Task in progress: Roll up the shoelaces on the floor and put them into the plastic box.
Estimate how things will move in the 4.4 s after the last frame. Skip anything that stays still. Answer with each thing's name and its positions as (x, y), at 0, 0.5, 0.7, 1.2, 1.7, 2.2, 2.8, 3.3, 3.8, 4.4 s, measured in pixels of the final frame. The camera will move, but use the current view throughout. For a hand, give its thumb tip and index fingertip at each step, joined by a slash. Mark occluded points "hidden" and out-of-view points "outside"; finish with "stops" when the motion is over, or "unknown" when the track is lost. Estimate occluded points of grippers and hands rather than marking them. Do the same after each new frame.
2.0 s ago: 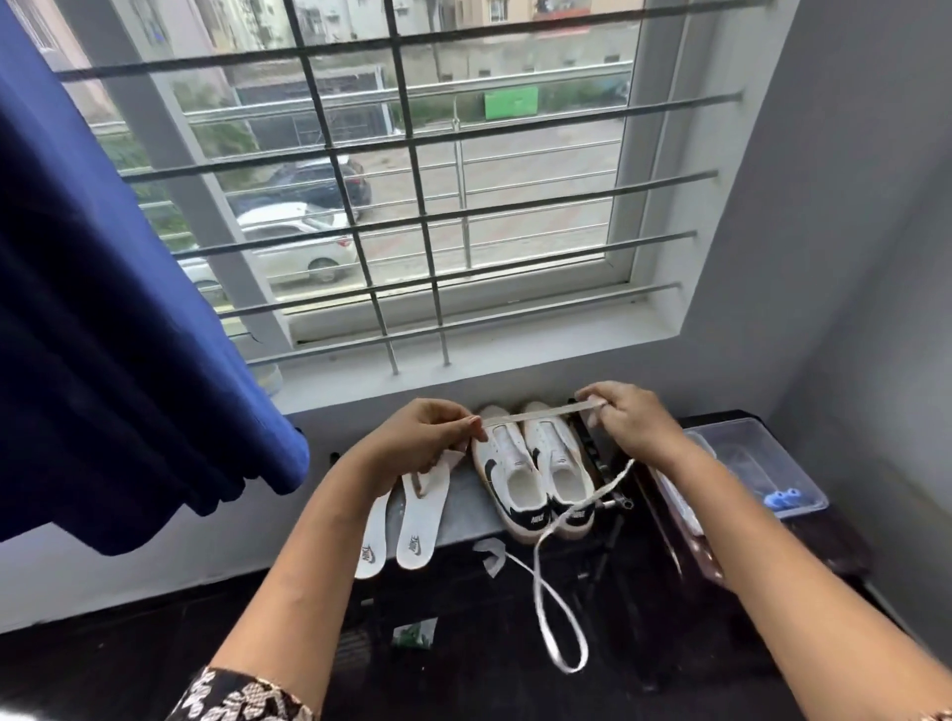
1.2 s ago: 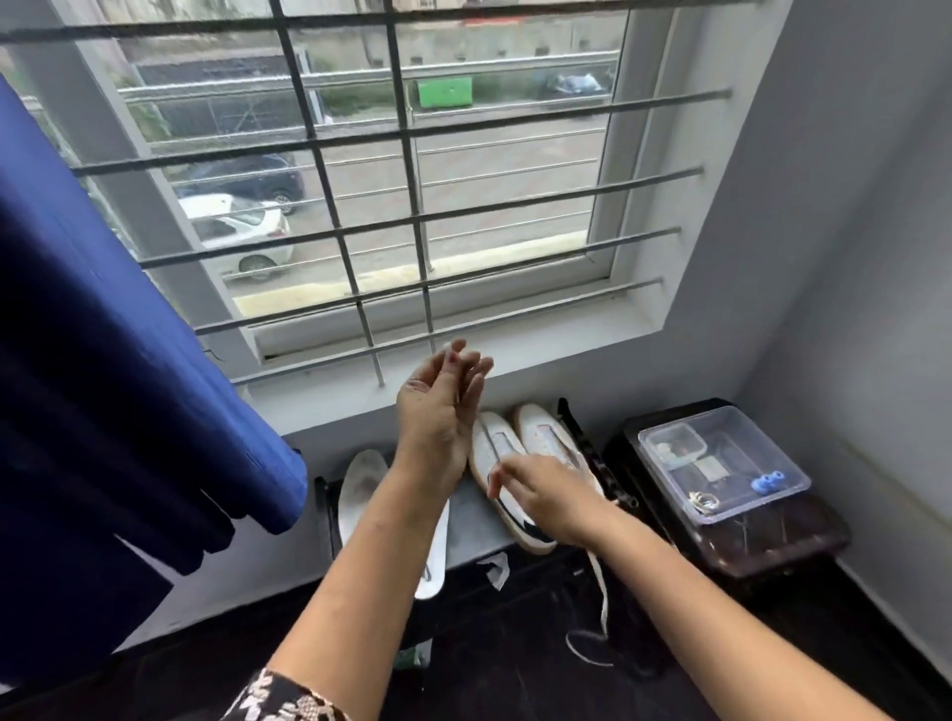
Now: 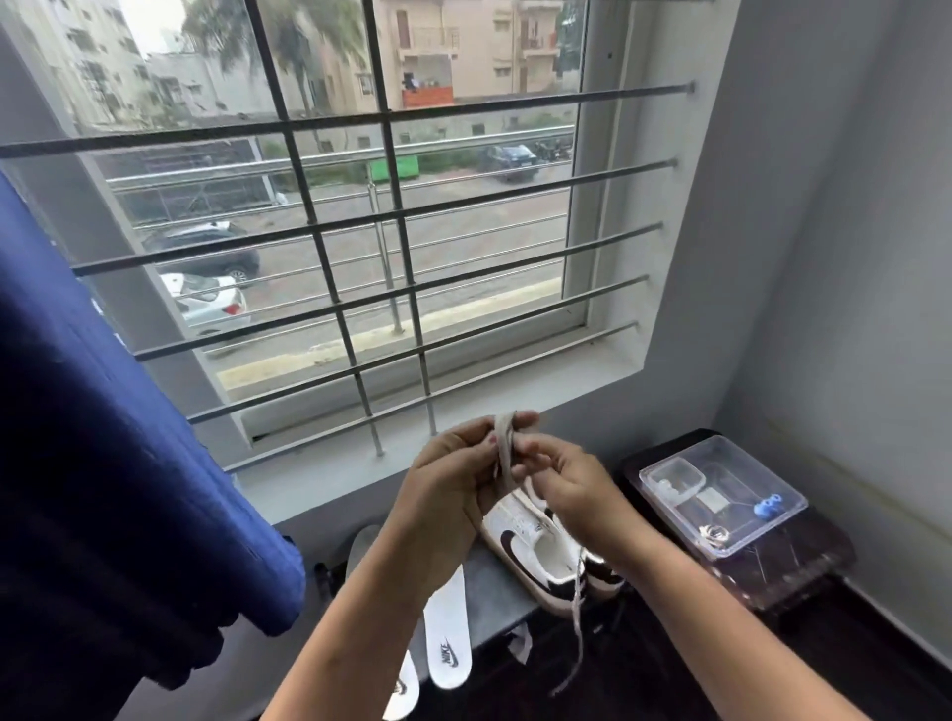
white shoelace: (506, 453) (521, 461) (507, 449) (527, 474) (523, 481) (488, 480) (471, 480) (478, 450) (504, 477) (497, 479)
left hand: (513, 442)/(540, 422) (521, 464)/(547, 450) (515, 446)/(532, 425) (530, 458)/(562, 465) (528, 465)/(545, 477) (493, 456)/(509, 473) (478, 455)/(495, 467) (477, 427)/(495, 425) (500, 440)/(539, 463) (489, 442)/(516, 463)
right hand: (510, 453)/(500, 473) (532, 422)/(531, 452) (504, 474)/(502, 495) (535, 430)/(539, 460) (536, 433)/(543, 459) (504, 490)/(524, 519) (491, 487)/(503, 512) (468, 526)/(487, 552) (510, 431)/(510, 443) (506, 449)/(490, 457)

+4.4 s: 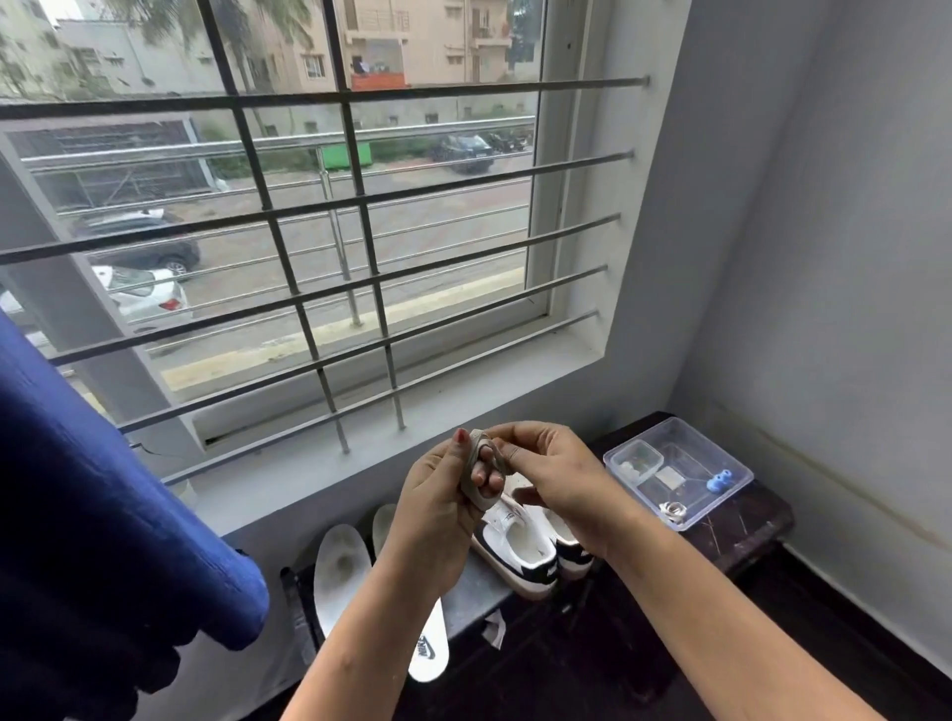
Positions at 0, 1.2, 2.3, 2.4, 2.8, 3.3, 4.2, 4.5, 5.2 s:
white shoelace: (478, 468) (489, 466) (513, 465) (513, 471) (508, 468) (534, 466) (679, 485) (679, 494) (691, 504)
left hand: (468, 431)/(496, 451) (480, 440)/(507, 455) (502, 445)/(499, 460) (508, 444)/(501, 462) (491, 443)/(500, 460) (531, 457)/(537, 457) (680, 474)/(675, 471) (673, 485)/(670, 484) (624, 456)/(626, 451)
right hand: (485, 437)/(468, 446) (493, 466)/(470, 439) (515, 461)/(517, 442) (518, 470)/(520, 444) (495, 475)/(498, 447) (550, 440)/(555, 452) (694, 472)/(691, 469) (692, 477)/(686, 474) (643, 454)/(636, 450)

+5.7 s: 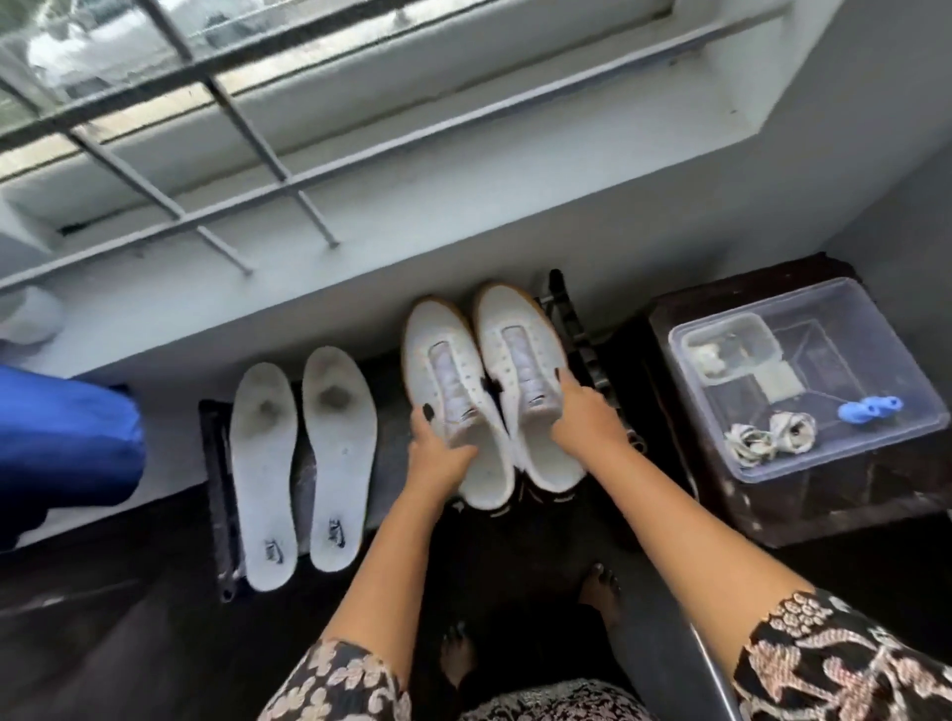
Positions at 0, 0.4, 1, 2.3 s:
white Nike sneaker: (455, 398) (445, 408) stops
white Nike sneaker: (528, 384) (494, 399) (516, 394) (516, 394)
white Nike insole: (265, 473) (265, 473) (260, 453) (275, 458)
left hand: (474, 448)/(420, 407) (435, 461)/(399, 409) (288, 482)/(259, 481) (280, 515)/(236, 499)
right hand: (560, 420)/(562, 363) (568, 413)/(555, 361) (365, 476)/(354, 446) (351, 484)/(364, 414)

